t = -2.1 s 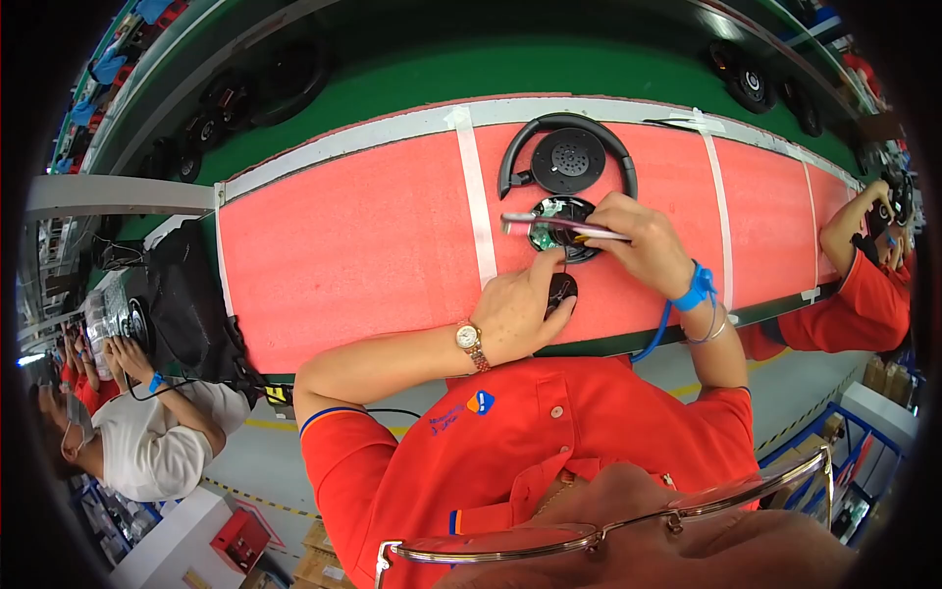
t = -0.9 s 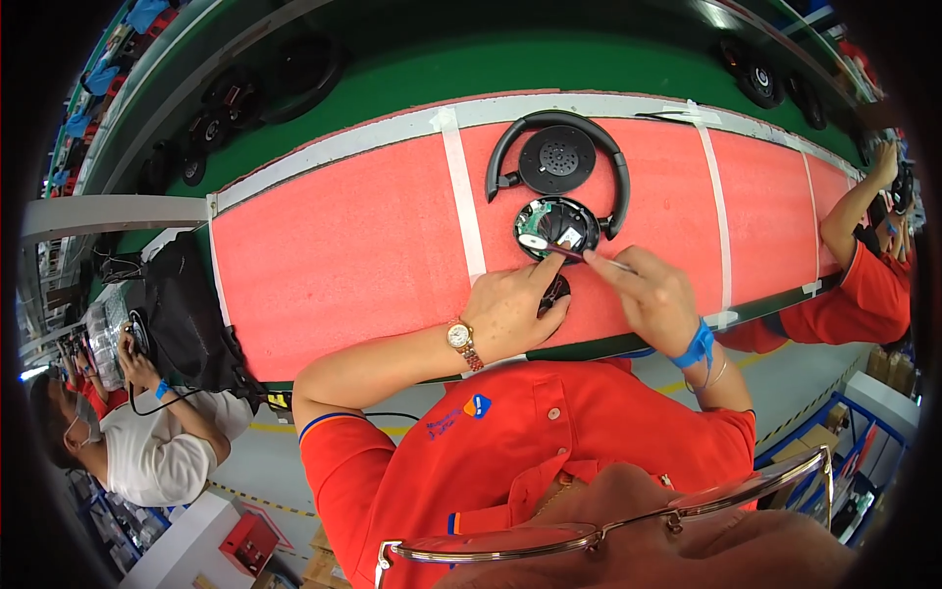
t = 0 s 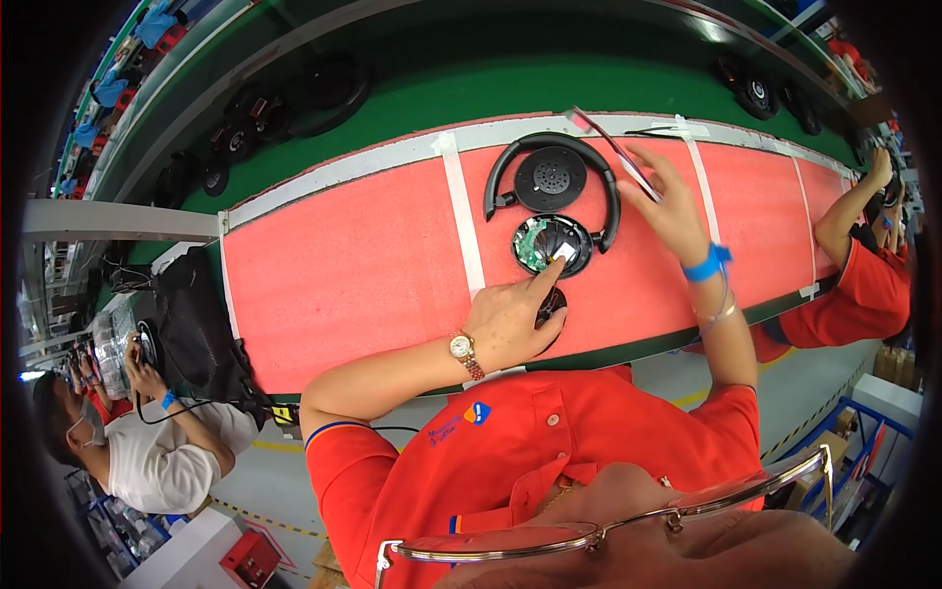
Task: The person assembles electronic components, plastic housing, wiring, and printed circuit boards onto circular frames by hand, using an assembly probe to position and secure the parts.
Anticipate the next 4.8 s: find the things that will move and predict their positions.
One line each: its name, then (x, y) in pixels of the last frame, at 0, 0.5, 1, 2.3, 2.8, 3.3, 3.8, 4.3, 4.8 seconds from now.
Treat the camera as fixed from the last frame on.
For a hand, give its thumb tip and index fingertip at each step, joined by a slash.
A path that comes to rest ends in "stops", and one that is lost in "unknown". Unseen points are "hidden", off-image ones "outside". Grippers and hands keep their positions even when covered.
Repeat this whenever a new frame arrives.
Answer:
pink and white toothbrush: (615, 153) (564, 131) (648, 53) (702, 94) (602, 82) (651, 71) (654, 85) (668, 159) (599, 213)
black headphones with open earcup: (553, 194) (561, 190) (585, 60) (716, 50) stops
black headphones with open earcup: (312, 100) (312, 100) (312, 100) (362, 72) (541, 62) (562, 61) (566, 94) (596, 191) (596, 190)
round black speaker cover: (549, 306) (552, 316) (517, 124) (655, 39) stops
round black speaker cover: (235, 141) (235, 141) (235, 141) (235, 141) (397, 57) (433, 80) (422, 55) (585, 265) (605, 280)
left hand: (557, 313)/(559, 261) (556, 314)/(556, 260) (506, 107)/(472, 94) (394, 107)/(371, 97) (560, 130)/(554, 114) (435, 67)/(487, 90) (418, 65)/(464, 58) (546, 275)/(560, 242) (552, 279)/(575, 249)
right hand: (629, 182)/(631, 144) (600, 171)/(589, 141) (607, 95)/(615, 85) (679, 78)/(689, 76) (570, 92)/(552, 104) (623, 88)/(601, 75) (630, 110)/(604, 95) (653, 190)/(634, 171) (622, 236)/(610, 211)

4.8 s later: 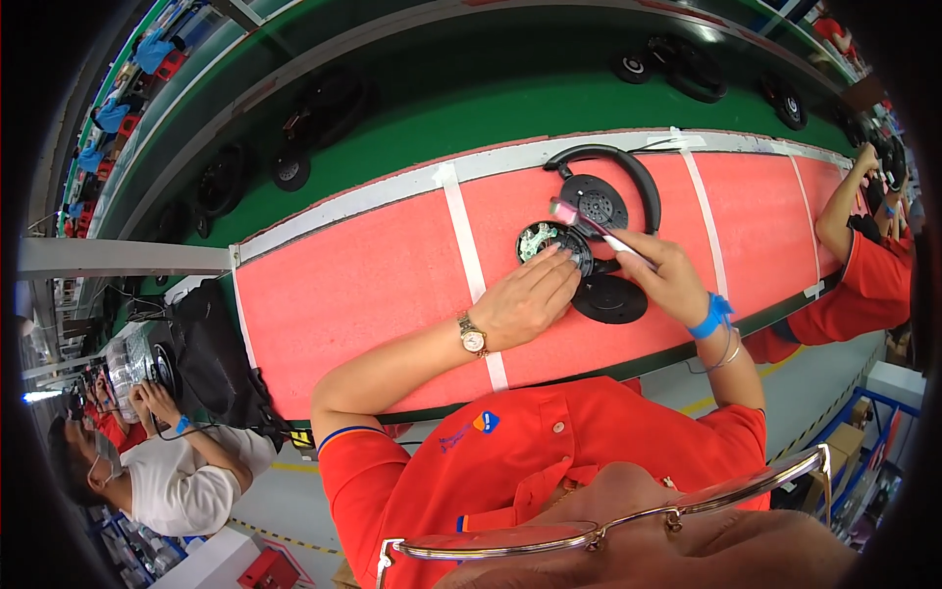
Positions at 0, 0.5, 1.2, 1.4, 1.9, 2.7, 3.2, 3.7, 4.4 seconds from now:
pink and white toothbrush: (601, 234) (604, 239) (586, 259) (577, 269) (581, 264) (645, 142) (638, 89) (672, 98) (664, 103)
black headphones with open earcup: (596, 214) (596, 213) (592, 213) (590, 212) (591, 213) (596, 216) (580, 91) (605, 52) (649, 65)
round black speaker cover: (609, 299) (578, 313) (570, 317) (571, 314) (572, 316) (566, 304) (477, 101) (523, 70) hidden
left hand: (558, 300)/(578, 271) (582, 323)/(599, 276) (569, 321)/(596, 294) (562, 321)/(593, 293) (565, 320)/(594, 293) (564, 317)/(589, 295) (491, 100)/(489, 87) (533, 68)/(523, 61) (487, 93)/(446, 57)
right hand: (624, 256)/(611, 232) (609, 279)/(593, 291) (627, 282)/(603, 256) (631, 287)/(600, 262) (630, 285)/(603, 259) (643, 182)/(640, 178) (627, 132)/(631, 117) (642, 92)/(649, 101) (647, 101)/(644, 88)

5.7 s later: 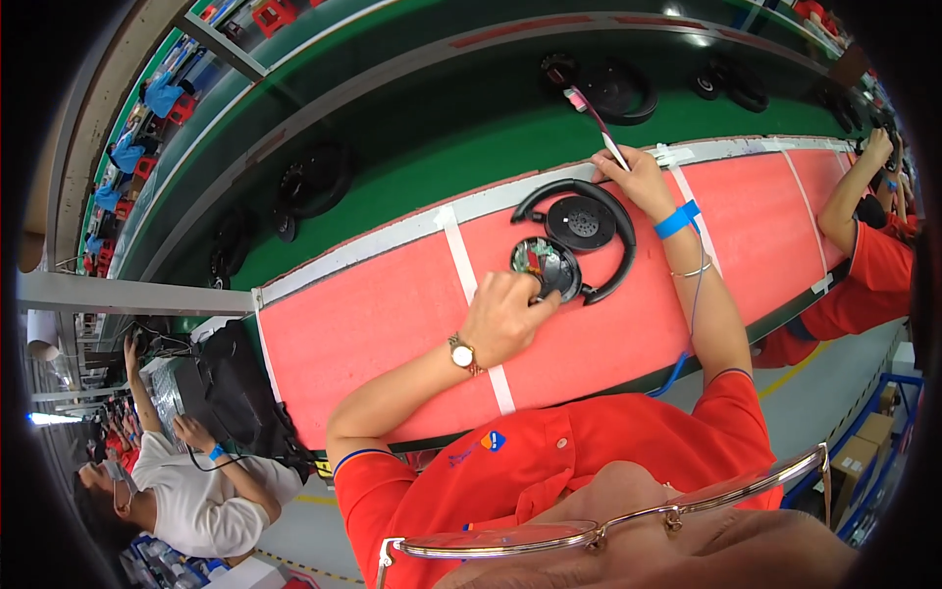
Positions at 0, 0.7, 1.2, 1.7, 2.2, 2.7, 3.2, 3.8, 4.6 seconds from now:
pink and white toothbrush: (601, 130) (564, 163) (574, 212) (590, 302) (595, 302) (615, 275) (617, 179) (606, 106) (611, 123)
black headphones with open earcup: (577, 236) (568, 243) (562, 254) (565, 258) (563, 259) (560, 259) (557, 267) (520, 105) (579, 105)
round black speaker cover: hidden (532, 314) (546, 348) (559, 357) (557, 357) (551, 358) (546, 370) (464, 156) hidden
left hand: (541, 307)/(557, 298) (534, 326)/(539, 281) (553, 359)/(568, 319) (559, 368)/(584, 334) (561, 366)/(584, 334) (561, 363)/(582, 333) (555, 360)/(577, 327) (488, 158)/(462, 129) (527, 150)/(517, 123)
right hand: (597, 159)/(593, 160) (573, 180)/(572, 166) (613, 229)/(598, 207) (631, 324)/(604, 302) (633, 330)/(606, 303) (653, 299)/(640, 271) (621, 216)/(623, 215) (570, 138)/(576, 121) (591, 121)/(582, 125)

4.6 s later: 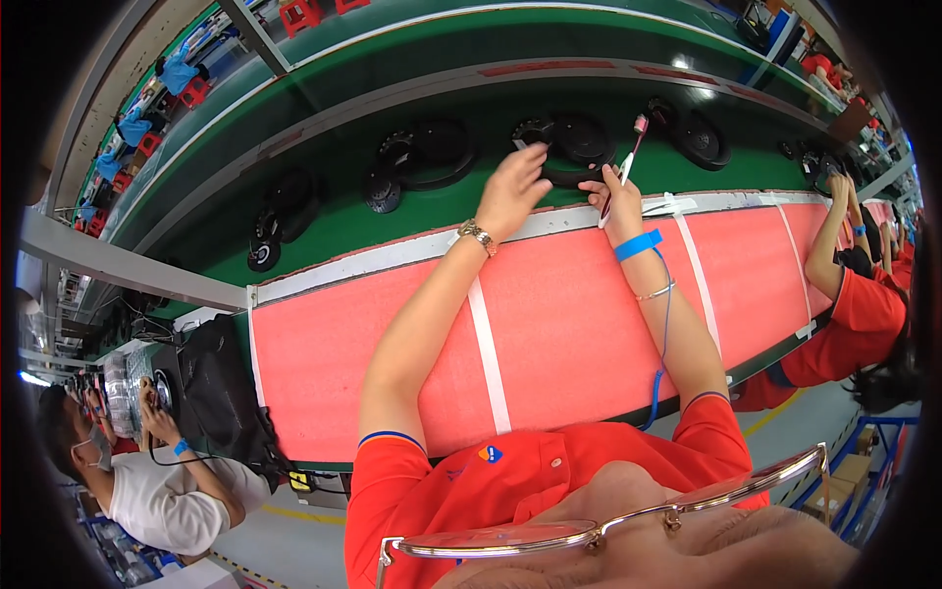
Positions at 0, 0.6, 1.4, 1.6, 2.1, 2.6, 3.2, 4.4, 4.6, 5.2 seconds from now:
pink and white toothbrush: (626, 168) (632, 167) (604, 156) (591, 167) (571, 168) (577, 255) (585, 310) (611, 236) (593, 221) (570, 152)
black headphones with open earcup: (427, 152) (427, 152) (462, 148) (496, 153) (549, 234) (556, 284) (556, 279) (557, 283) (558, 285) (559, 185)
round black speaker cover: (381, 194) hidden hidden hidden hidden (554, 376) (553, 375) (547, 373) (545, 376) (490, 195)
left hand: (546, 184)/(540, 156) (434, 189)/(403, 155) (434, 167)/(433, 157) (476, 166)/(477, 157) (525, 294)/(526, 283) (558, 393)/(569, 367) (558, 393)/(568, 374) (558, 393)/(564, 376) (554, 394)/(561, 376) (491, 198)/(473, 174)
right hand: (607, 164)/(598, 167) (613, 168)/(612, 158) (586, 177)/(576, 173) (579, 174)/(573, 172) (574, 199)/(567, 199) (609, 276)/(598, 252) (630, 336)/(599, 315) (616, 261)/(616, 237) (600, 251)/(597, 247) (564, 191)/(568, 177)

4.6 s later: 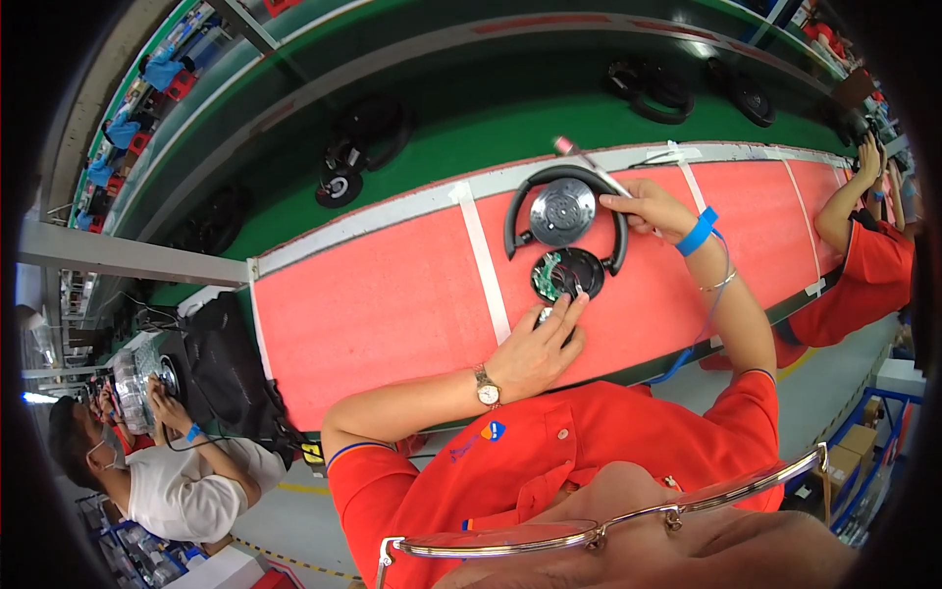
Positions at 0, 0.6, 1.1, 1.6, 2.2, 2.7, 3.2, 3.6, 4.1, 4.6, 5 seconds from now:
pink and white toothbrush: (598, 171) (570, 103) (614, 115) (617, 109) (614, 111) (618, 108) (618, 109) (615, 113) (631, 109) (615, 218) (617, 277)
black headphones with open earcup: (565, 227) (546, 123) (596, 88) (651, 89) stops
black headphones with open earcup: (368, 134) (368, 134) (368, 134) (368, 134) (417, 118) (432, 115) (445, 110) (458, 104) (601, 174) (605, 240) (608, 241)
round black speaker cover: (556, 327) (502, 140) (542, 119) (592, 112) stops
round black speaker cover: (339, 188) (339, 188) (339, 188) (339, 188) (339, 188) hidden hidden hidden hidden (557, 315) (557, 317)
left hand: (566, 348)/(573, 330) (492, 152)/(471, 130) (490, 152)/(473, 114) (429, 156)/(395, 125) (391, 165)/(367, 137) (413, 151)/(406, 131) (425, 155)/(426, 137) (436, 141)/(437, 131) (567, 239)/(577, 227) (603, 334)/(607, 310) (605, 336)/(606, 311)
right hand: (607, 201)/(603, 197) (566, 142)/(569, 127) (589, 114)/(578, 121) (594, 123)/(603, 103) (594, 122)/(588, 109) (596, 121)/(589, 113) (595, 122)/(587, 115) (594, 123)/(584, 118) (626, 138)/(614, 135) (641, 240)/(632, 210) (646, 308)/(626, 278)

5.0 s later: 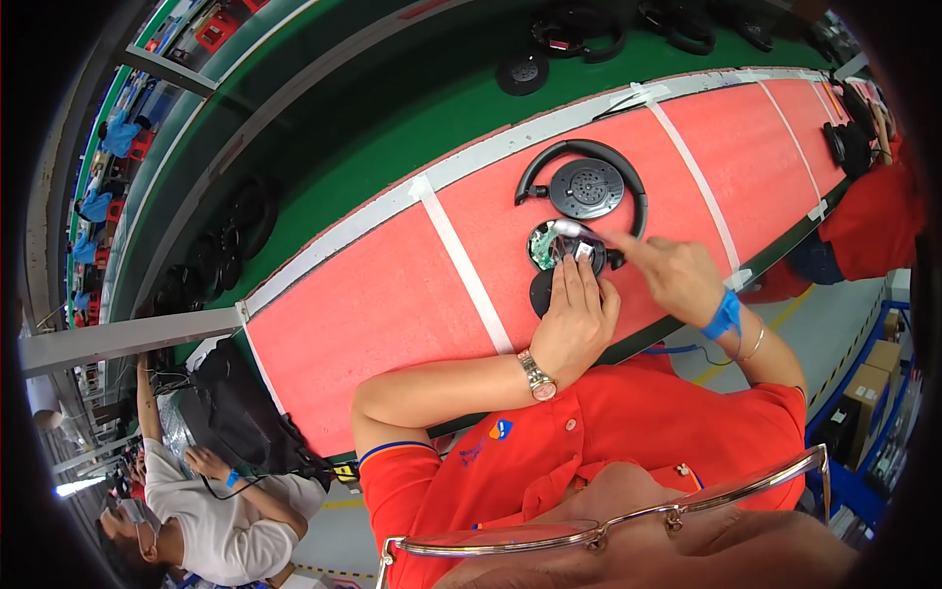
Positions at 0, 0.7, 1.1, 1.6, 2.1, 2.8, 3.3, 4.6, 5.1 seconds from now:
pink and white toothbrush: (601, 240) (594, 251) (646, 171) (611, 94) (498, 70) (535, 77) (533, 71) (555, 47) (728, 116)
black headphones with open earcup: (583, 203) (586, 204) (586, 203) (574, 189) (452, 105) (457, 89) (466, 83) (488, 70) (493, 46)
round black speaker cover: (546, 293) (548, 296) (547, 299) (521, 305) (446, 225) (377, 155) (392, 133) hidden hidden
left hand: (601, 304)/(596, 277) (604, 303)/(598, 278) (603, 304)/(597, 279) (580, 299)/(587, 273) (402, 154)/(413, 120) (400, 142)/(375, 130) (415, 136)/(389, 126) (243, 467)/(240, 464) (271, 536)/(276, 501)
right hand: (639, 268)/(611, 239) (631, 268)/(614, 245) (657, 205)/(653, 177) (625, 147)/(616, 133) (514, 116)/(514, 100) (514, 81)/(510, 89) (514, 88)/(512, 76) (534, 71)/(536, 49) (666, 113)/(589, 124)

